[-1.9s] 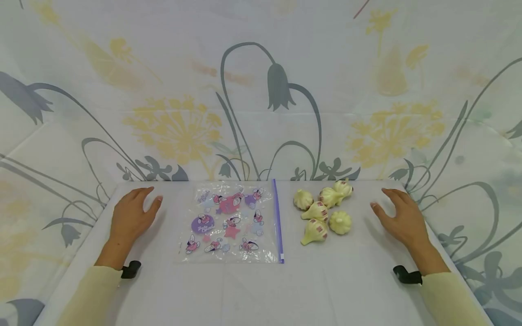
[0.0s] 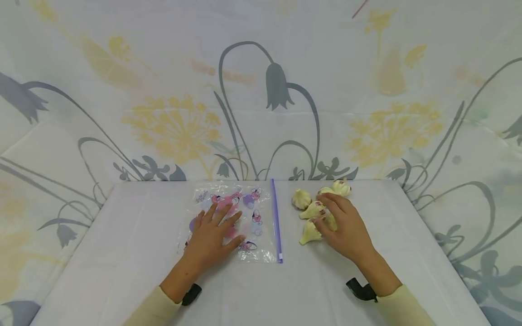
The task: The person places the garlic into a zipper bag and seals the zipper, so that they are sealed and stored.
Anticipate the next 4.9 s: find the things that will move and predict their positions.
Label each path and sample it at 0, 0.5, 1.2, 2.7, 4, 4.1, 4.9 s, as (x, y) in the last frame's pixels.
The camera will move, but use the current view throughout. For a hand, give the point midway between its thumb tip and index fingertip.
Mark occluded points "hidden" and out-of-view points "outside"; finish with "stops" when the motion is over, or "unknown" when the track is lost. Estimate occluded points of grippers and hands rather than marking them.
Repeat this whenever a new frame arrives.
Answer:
left hand: (244, 225) (249, 236) (245, 237) (253, 243) (266, 246) (267, 246) (269, 249)
right hand: (318, 208) (290, 217) (278, 225) (280, 231) stops

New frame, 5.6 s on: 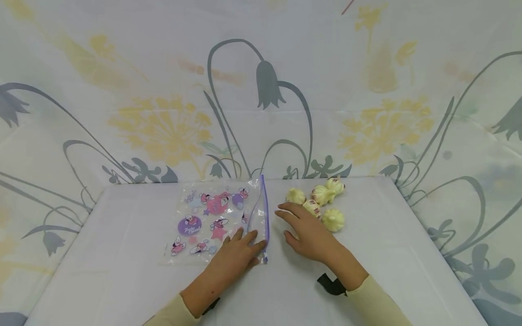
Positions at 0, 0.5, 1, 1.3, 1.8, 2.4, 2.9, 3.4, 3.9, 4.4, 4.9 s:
garlic bulb: (333, 220) (333, 220) (333, 220) (333, 220) (333, 220) (336, 220) (329, 213) (303, 210) (281, 214) (270, 213) (264, 212)
right hand: (282, 222) (302, 209) (325, 208) (329, 211) (330, 219) (333, 219) (329, 214) (303, 212) (280, 214) (270, 213) (264, 212)

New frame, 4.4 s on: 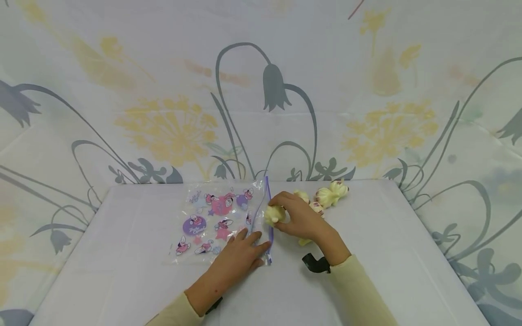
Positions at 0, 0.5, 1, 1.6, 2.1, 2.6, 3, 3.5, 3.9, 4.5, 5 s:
garlic bulb: (274, 215) (268, 213) (262, 212) (257, 204) (251, 200) stops
garlic bulb: (305, 241) (305, 241) (305, 241) (305, 241) (305, 241) (305, 241) (305, 241) (305, 241) (305, 241) (305, 241) (312, 231)
right hand: (274, 214) (268, 213) (263, 207) (260, 203) (259, 203) (262, 202) (263, 210) (267, 210) (284, 213) (313, 222) (315, 228)

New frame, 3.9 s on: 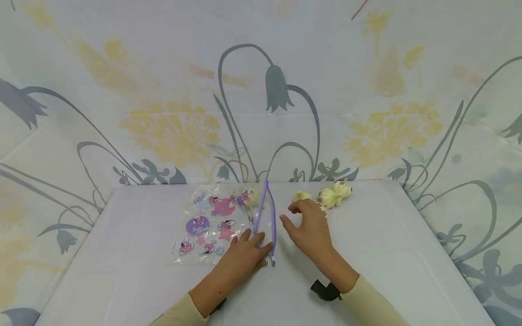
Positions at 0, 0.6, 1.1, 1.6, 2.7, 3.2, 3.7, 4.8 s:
garlic bulb: (316, 232) (316, 232) (314, 231) (314, 233) (305, 228) (296, 223) (285, 217) (269, 209)
right hand: (287, 214) (316, 222) (318, 228) (317, 230) (304, 227) (296, 221) (287, 217) (271, 206)

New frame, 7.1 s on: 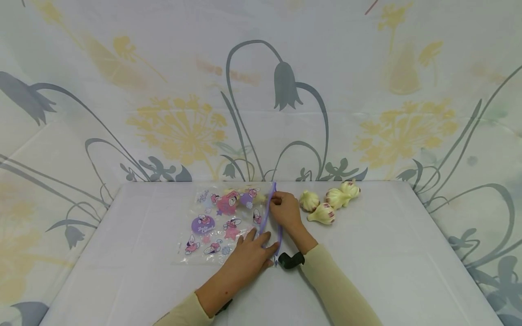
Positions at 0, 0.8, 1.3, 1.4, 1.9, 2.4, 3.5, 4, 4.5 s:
garlic bulb: (309, 201) (309, 201) (309, 201) (309, 201) (309, 201) (309, 201) (304, 201) (301, 199) (293, 201)
right hand: (272, 200) (276, 201) (279, 205) (281, 204) (293, 192) (300, 195) (302, 197) (299, 198) (291, 201)

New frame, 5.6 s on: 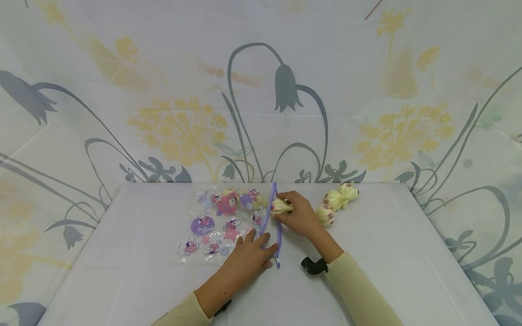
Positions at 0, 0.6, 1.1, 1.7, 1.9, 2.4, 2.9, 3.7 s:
garlic bulb: (230, 198) (230, 198) (227, 197) (223, 196) (220, 196) stops
garlic bulb: (251, 200) (251, 200) (245, 201) (238, 204) (234, 205) (228, 206) stops
garlic bulb: (281, 206) (274, 204) (265, 203) (257, 202) (254, 202) (249, 202) stops
right hand: (278, 205) (278, 202) (274, 205) (271, 206) (270, 205) (268, 206) (273, 207) (300, 204)

